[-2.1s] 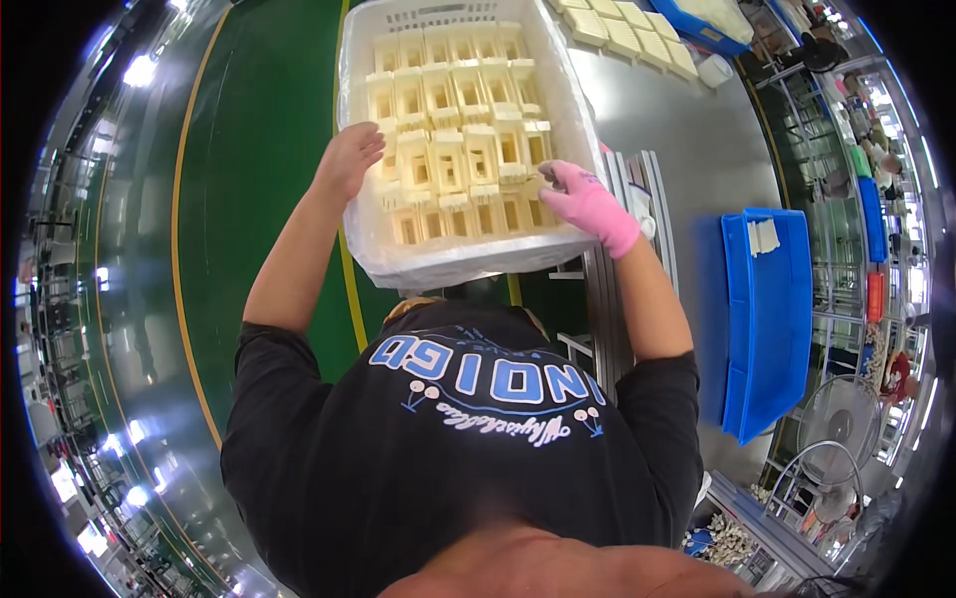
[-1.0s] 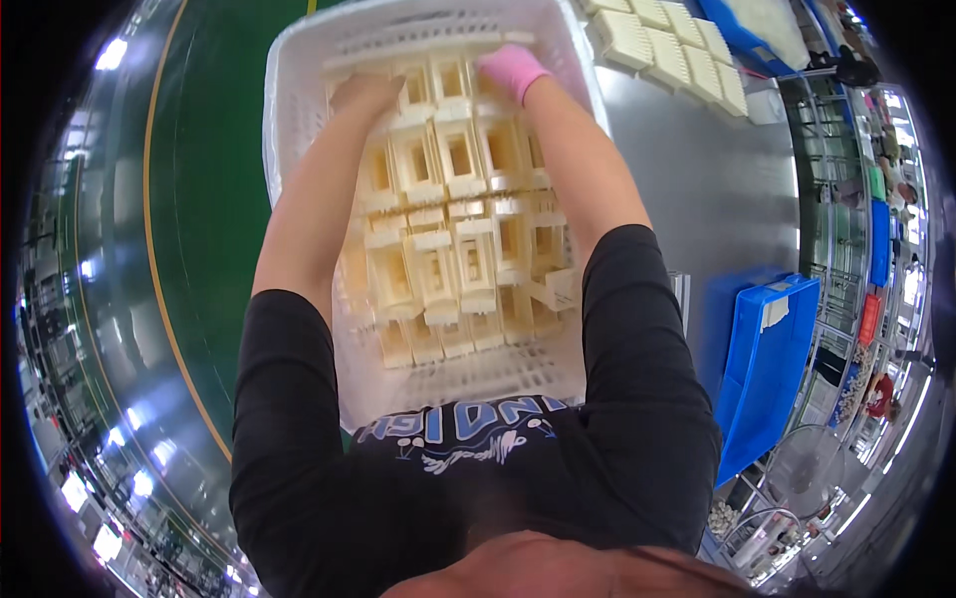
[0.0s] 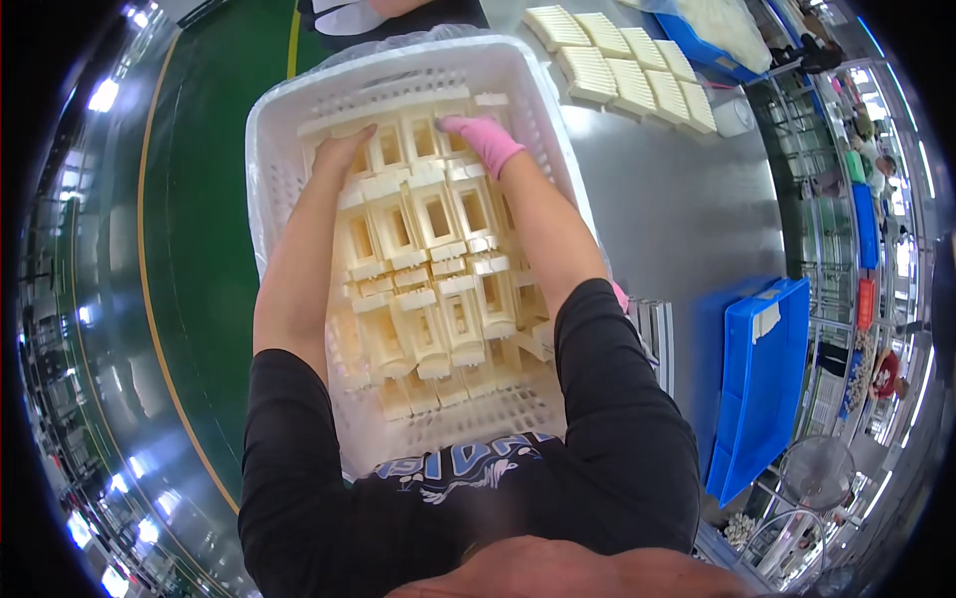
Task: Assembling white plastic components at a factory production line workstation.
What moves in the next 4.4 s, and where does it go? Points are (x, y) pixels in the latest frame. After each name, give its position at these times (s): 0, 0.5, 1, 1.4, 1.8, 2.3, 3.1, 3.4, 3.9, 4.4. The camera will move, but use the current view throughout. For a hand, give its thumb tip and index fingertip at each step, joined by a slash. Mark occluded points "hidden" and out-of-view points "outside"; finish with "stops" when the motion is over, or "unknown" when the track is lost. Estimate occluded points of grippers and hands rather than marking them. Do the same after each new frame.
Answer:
row of cream plastic housings: (406, 138) (399, 123) (422, 86) (683, 263) (706, 371) (680, 375) stops
cream plastic housing: hidden hidden hidden hidden hidden hidden (416, 127) (429, 130) (414, 129) (412, 85)
left hand: (374, 125)/(350, 133) (362, 119)/(341, 122) (367, 69)/(328, 74) (679, 219)/(637, 166) (713, 352)/(693, 316) (699, 350)/(679, 328) (411, 120)/(376, 112) (443, 127)/(378, 125) (400, 142)/(367, 139) (404, 104)/(395, 110)
right hand: (440, 125)/(453, 124) (443, 111)/(459, 115) (497, 85)/(531, 80) (727, 313)/(727, 287) (713, 403)/(707, 392) (672, 423)/(675, 412) (679, 427)/(683, 428) (676, 432)/(684, 436) (694, 422)/(691, 429) (684, 431)/(687, 428)

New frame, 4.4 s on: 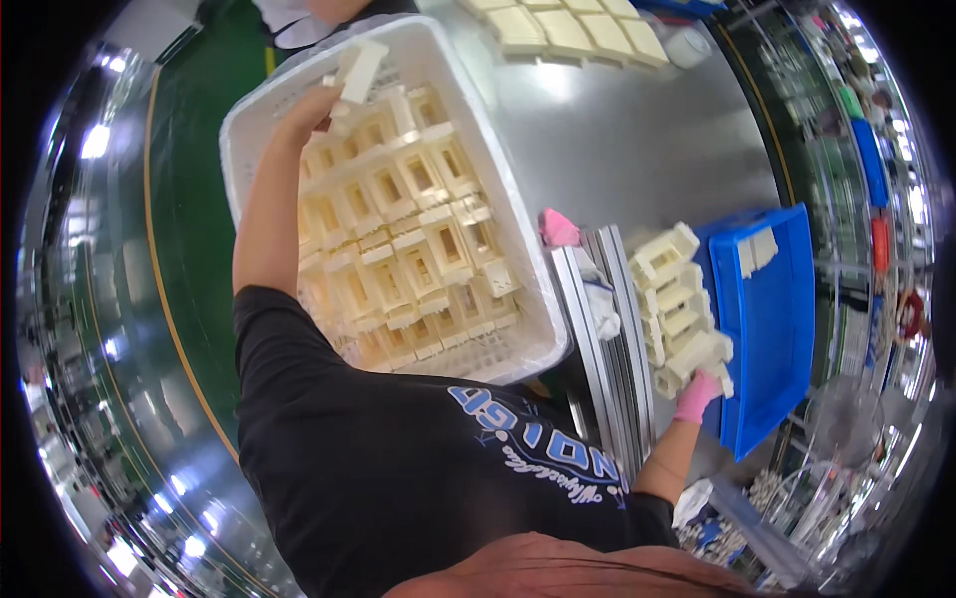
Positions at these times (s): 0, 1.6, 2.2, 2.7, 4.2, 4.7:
row of cream plastic housings: (680, 311) (682, 332) stops
cream plastic housing: (356, 75) (672, 261) stops
cream plastic housing: hidden hidden (681, 347) (678, 347) (680, 393) (685, 396)
small cream plastic insert: hidden hidden hidden (658, 437) (701, 426) (703, 433)
left hand: (349, 92)/(346, 99) (437, 86)/(429, 93) (392, 69)/(386, 70) (340, 81)/(337, 82) (703, 417)/(704, 404) (708, 417)/(706, 412)
right hand: (688, 375)/(690, 372) (699, 379)/(701, 381) (700, 372)/(703, 364) (651, 436)/(654, 438) (690, 434)/(709, 436) (691, 438)/(711, 442)

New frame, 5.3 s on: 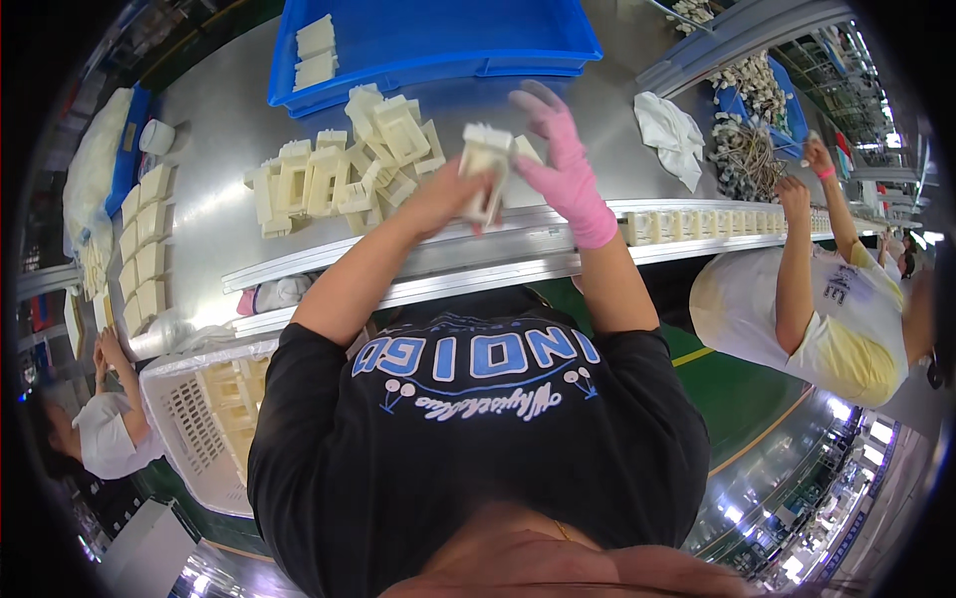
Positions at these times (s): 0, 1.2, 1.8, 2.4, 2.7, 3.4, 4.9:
cream plastic housing: (399, 130) (434, 143) (457, 139) (464, 147) (490, 212) (572, 231) hidden
cream plastic housing: hidden hidden (414, 148) (414, 148) (414, 148) (458, 147) (463, 136)
small cream plastic insert: (526, 149) (515, 146) (467, 141) (466, 150) hidden hidden hidden
small cream plastic insert: hidden hidden hidden hidden hidden (520, 151) (470, 140)
left hand: (487, 170)/(490, 169) (424, 127)/(434, 136) (457, 138)/(455, 134) (459, 141)/(469, 137) (500, 209)/(506, 210) (442, 134)/(448, 128) (443, 128)/(463, 121)
right hand: (519, 154)/(518, 105) (514, 163)/(524, 141) (475, 149)/(482, 135) (472, 175)/(461, 136) (502, 183)/(487, 140) (523, 159)/(530, 148) (472, 165)/(494, 120)

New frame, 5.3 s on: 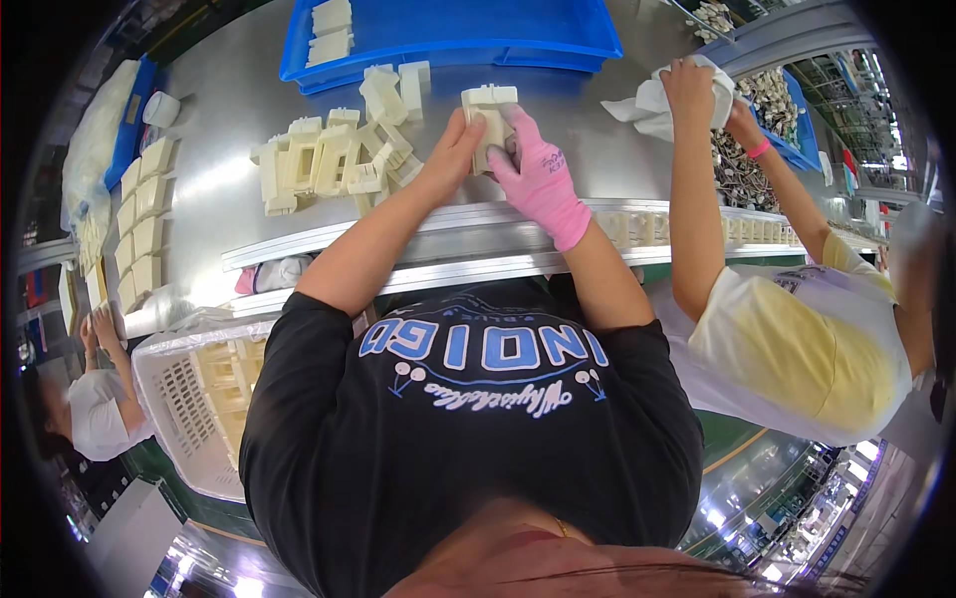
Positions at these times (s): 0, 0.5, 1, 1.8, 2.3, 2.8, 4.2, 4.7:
cream plastic housing: (490, 127) (491, 156) (552, 240) hidden hidden hidden (565, 231) (565, 231)
stack of cream plastic inserts: (329, 48) (329, 48) (329, 48) (329, 48) (329, 48) (342, 50) (491, 125) (490, 146)
left hand: (478, 116)/(490, 107) (501, 155)/(505, 155) (481, 167)/(490, 170) (391, 150)/(394, 153) (248, 124)/(246, 122) (328, 56)/(346, 25) (514, 147)/(507, 136) (412, 90)/(408, 72)
right hand: (497, 151)/(507, 109) (536, 133)/(542, 102) (535, 217)/(541, 198) (498, 220)/(490, 185) (413, 125)/(415, 105) (431, 137)/(427, 117) (482, 117)/(510, 90) (518, 141)/(528, 127)

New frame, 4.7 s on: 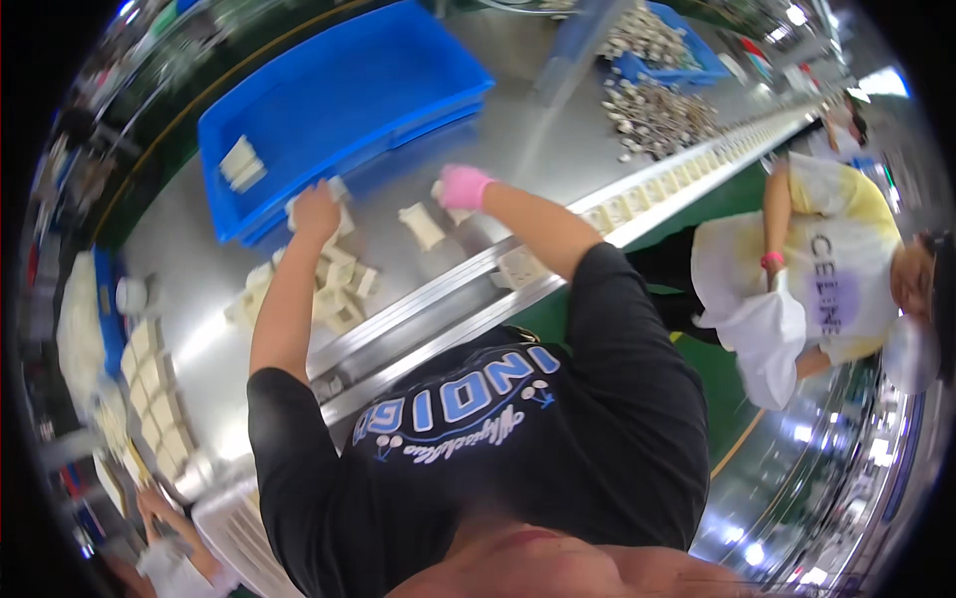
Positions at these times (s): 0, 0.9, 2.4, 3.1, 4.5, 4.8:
cream plastic housing: (338, 202) (344, 204) (437, 268) hidden hidden hidden
small cream plastic insert: (445, 194) (432, 173) hidden hidden hidden hidden
left hand: (335, 201)/(324, 186) (337, 184)/(348, 194) (436, 263)/(455, 255) (357, 212)/(374, 198) (801, 515)/(818, 437) (702, 557)/(682, 518)
right hand: (443, 206)/(448, 188) (445, 188)/(451, 166) (455, 253)/(432, 219) (457, 287)/(453, 258) (461, 270)/(451, 250) (454, 271)/(441, 250)

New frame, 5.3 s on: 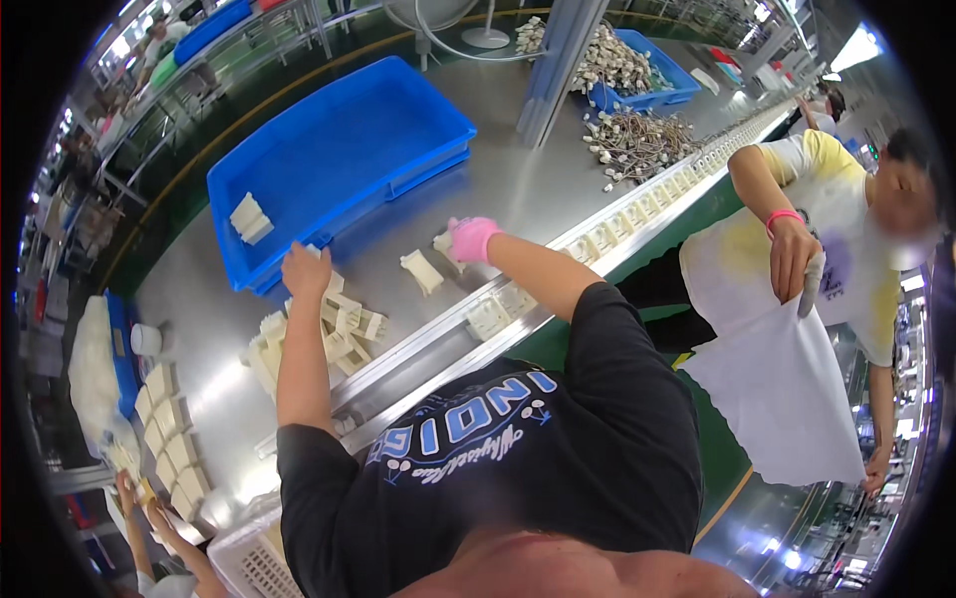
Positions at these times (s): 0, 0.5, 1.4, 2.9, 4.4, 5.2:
cream plastic housing: (314, 266) (311, 269) (405, 255) (453, 343) stops
cream plastic housing: hidden hidden (351, 324) (356, 320) (394, 262) (401, 282)
small cream plastic insert: (447, 245) (437, 239) (408, 256) hidden hidden hidden
left hand: (326, 250)/(298, 247) (301, 274)/(291, 247) (394, 255)/(394, 250) (329, 309)/(348, 297) (385, 257)/(396, 245) (405, 280)/(419, 275)
right hand: (453, 250)/(459, 225) (452, 272)/(444, 246) (415, 267)/(413, 242) (417, 314)/(416, 294) (412, 270)/(409, 235) (423, 266)/(404, 231)

